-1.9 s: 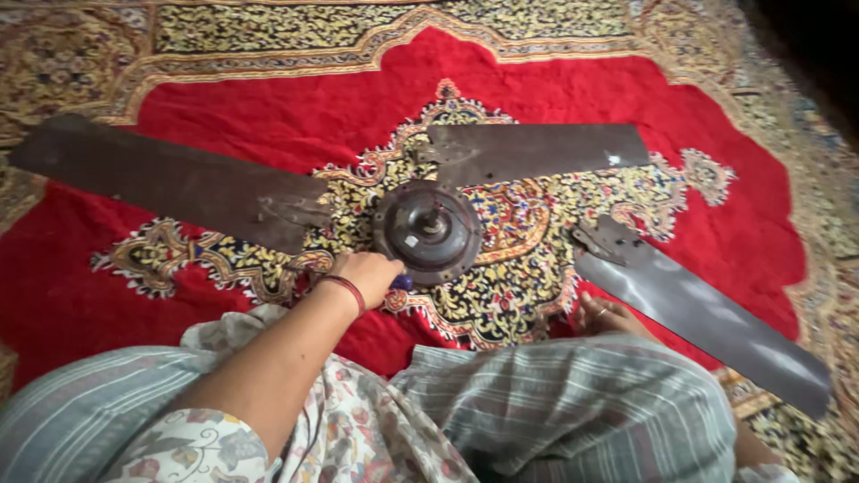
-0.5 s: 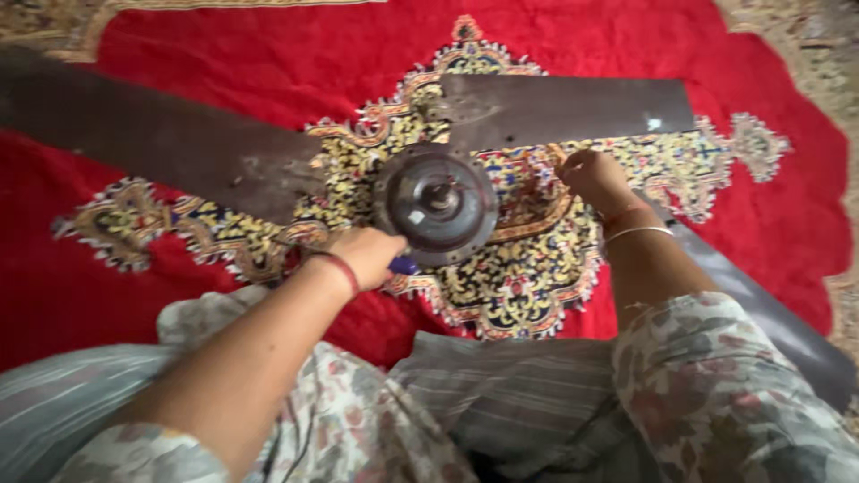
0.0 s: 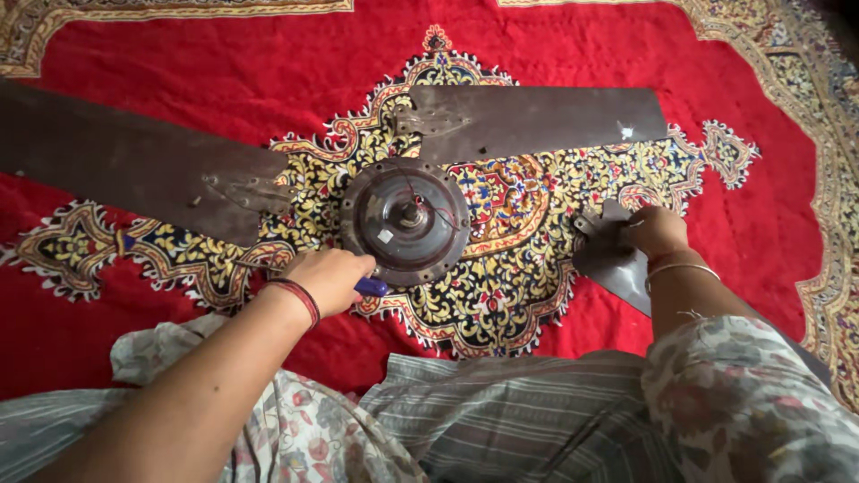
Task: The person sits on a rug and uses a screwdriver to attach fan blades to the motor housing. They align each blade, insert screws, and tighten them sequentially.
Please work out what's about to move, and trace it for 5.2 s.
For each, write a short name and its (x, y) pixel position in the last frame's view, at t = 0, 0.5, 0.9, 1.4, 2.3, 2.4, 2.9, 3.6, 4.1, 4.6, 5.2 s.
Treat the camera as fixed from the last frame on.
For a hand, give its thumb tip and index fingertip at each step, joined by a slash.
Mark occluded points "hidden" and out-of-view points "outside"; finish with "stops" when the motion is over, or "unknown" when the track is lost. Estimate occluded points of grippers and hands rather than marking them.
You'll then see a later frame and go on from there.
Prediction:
screwdriver with blue handle: (368, 286) (367, 287) (361, 305) (360, 305) (349, 327) stops
brown fan blade: (624, 271) (624, 274) (632, 275) (616, 292) (717, 319) (717, 319) (611, 304) (604, 315) (649, 295) (649, 297) (634, 297)
left hand: (359, 300)/(362, 277) (360, 300)/(362, 279) (357, 296)/(363, 297) (349, 301)/(357, 297) (394, 265)/(391, 256) (396, 268)/(390, 266) (383, 264)/(379, 259) (374, 245)/(369, 242) (381, 245)/(373, 241) stops
right hand: (622, 238)/(632, 224) (637, 240)/(638, 234) (628, 220)/(625, 219) (588, 228)/(577, 222) (480, 199)/(476, 200) (489, 191)/(475, 191) (574, 250)/(583, 251) (559, 272)/(551, 276) (482, 233)/(485, 222) (476, 245)/(486, 234) (481, 264)/(488, 225)

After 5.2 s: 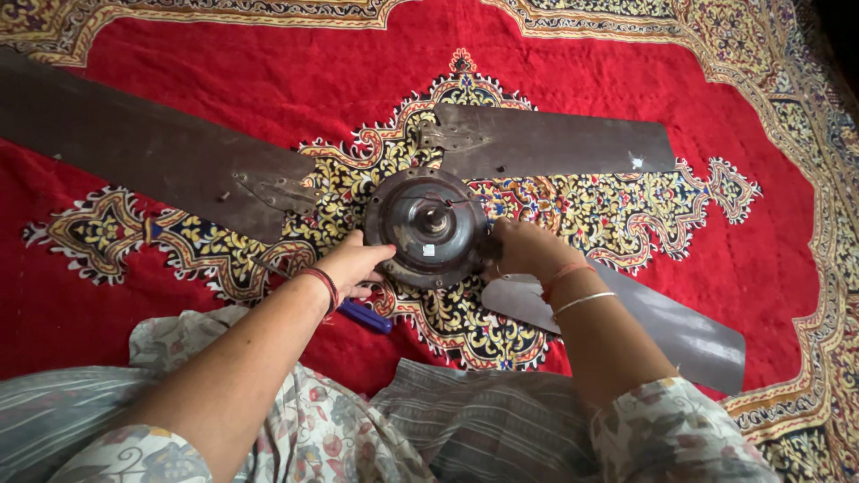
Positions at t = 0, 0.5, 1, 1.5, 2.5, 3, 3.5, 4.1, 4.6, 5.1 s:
brown fan blade: (638, 319) (631, 315) (660, 329) (674, 344) (631, 318) stops
left hand: (393, 247)/(381, 242) (393, 249)/(381, 243) (388, 240)/(374, 252) (431, 230)/(440, 259) (385, 273)/(380, 226) (384, 275)/(380, 226) stops
right hand: (488, 274)/(497, 236) (484, 274)/(492, 243) (508, 240)/(501, 239) (491, 247)/(474, 230) (498, 237)/(497, 224) (496, 236)/(495, 227) (495, 237)/(497, 226) (492, 239)/(496, 227) (493, 239)/(496, 228) (499, 236)/(496, 225)

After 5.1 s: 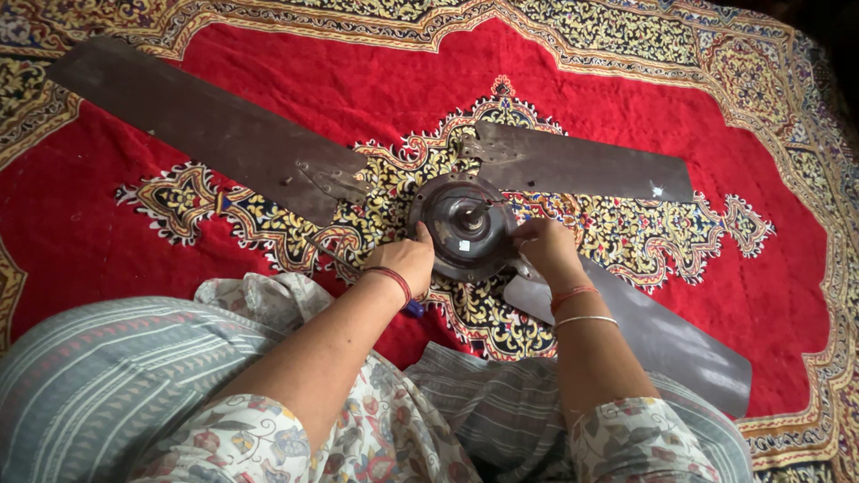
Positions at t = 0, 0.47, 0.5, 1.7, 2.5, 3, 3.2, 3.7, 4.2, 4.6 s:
left hand: (412, 268)/(413, 221) (413, 263)/(414, 219) (413, 263)/(414, 219) (411, 263)/(413, 218) (428, 249)/(425, 244) (411, 214)/(414, 214) (410, 214)/(413, 212) (410, 211)/(414, 205) stops
right hand: (520, 242)/(518, 233) (518, 245)/(517, 233) (517, 245)/(518, 233) (518, 239)/(526, 237) (495, 228)/(496, 244) (400, 279)/(418, 304) (391, 288)/(412, 305) (422, 257)/(439, 273) (418, 241)/(443, 243) (450, 221)/(444, 232)

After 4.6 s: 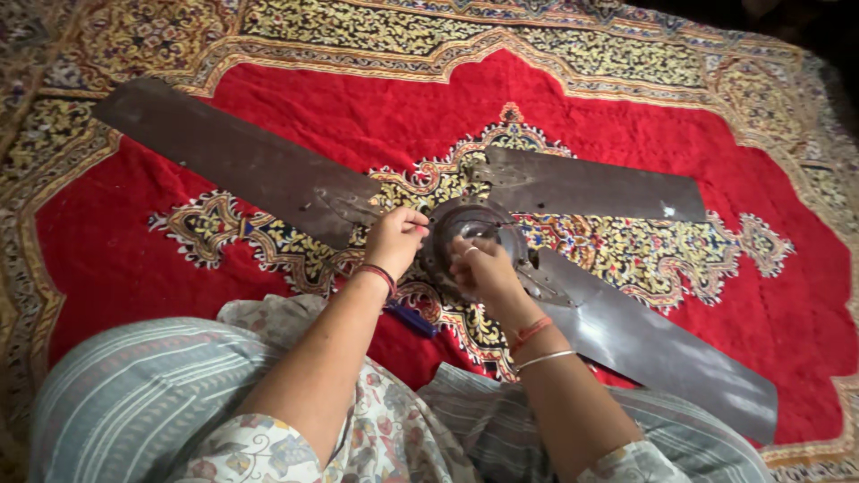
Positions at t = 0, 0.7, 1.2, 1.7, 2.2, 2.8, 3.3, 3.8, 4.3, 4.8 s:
round fan motor housing: (472, 233) (472, 233) (470, 247) (472, 240) (505, 229) (508, 229) (480, 238) (473, 241) stops
left hand: (421, 228)/(425, 222) (462, 248)/(469, 242) (456, 294)/(472, 263) (459, 300)/(475, 267) (461, 298)/(475, 267) (461, 294)/(477, 273) (463, 291)/(479, 265) stops
right hand: (457, 240)/(452, 251) (461, 267)/(467, 249) (530, 273)/(531, 263) (521, 278)/(521, 268) (509, 275)/(510, 270) (507, 279)/(506, 273) (517, 278)/(519, 271) stops

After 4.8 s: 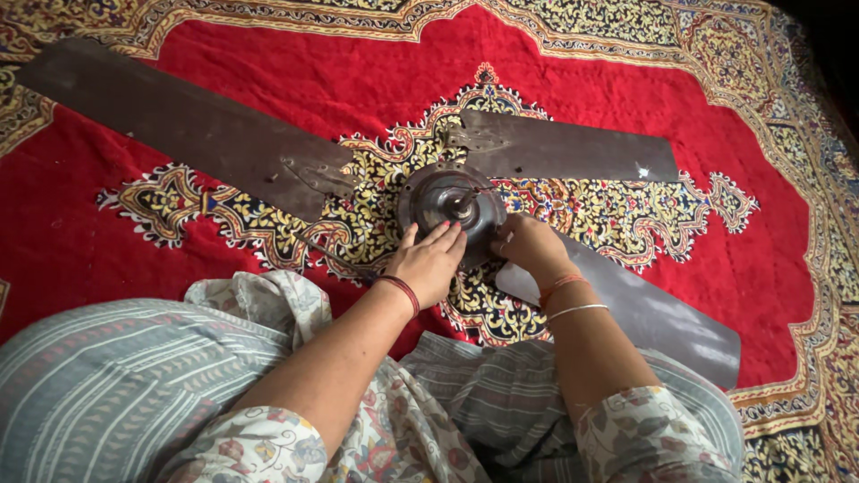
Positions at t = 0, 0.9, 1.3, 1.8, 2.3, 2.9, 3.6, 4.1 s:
right hand: (497, 245)/(504, 235) (496, 246)/(505, 238) (497, 237)/(507, 235) (507, 231)/(513, 224) (508, 225)/(511, 221) (507, 229)/(504, 217) (499, 247)/(507, 240) (498, 240)/(500, 236)

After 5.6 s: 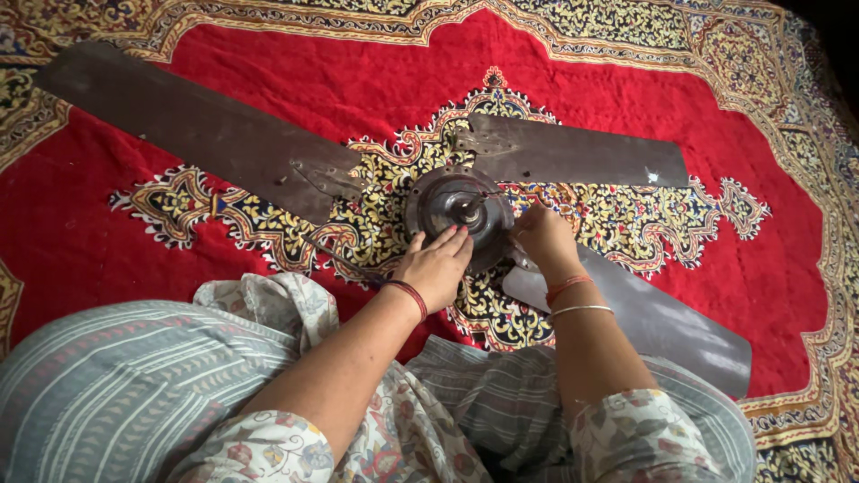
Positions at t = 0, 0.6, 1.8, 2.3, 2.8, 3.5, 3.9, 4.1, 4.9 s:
right hand: (513, 232)/(517, 226) (515, 228)/(520, 226) (503, 249)/(511, 241) (503, 247)/(508, 242) (505, 248)/(512, 244) (511, 233)/(521, 230) stops

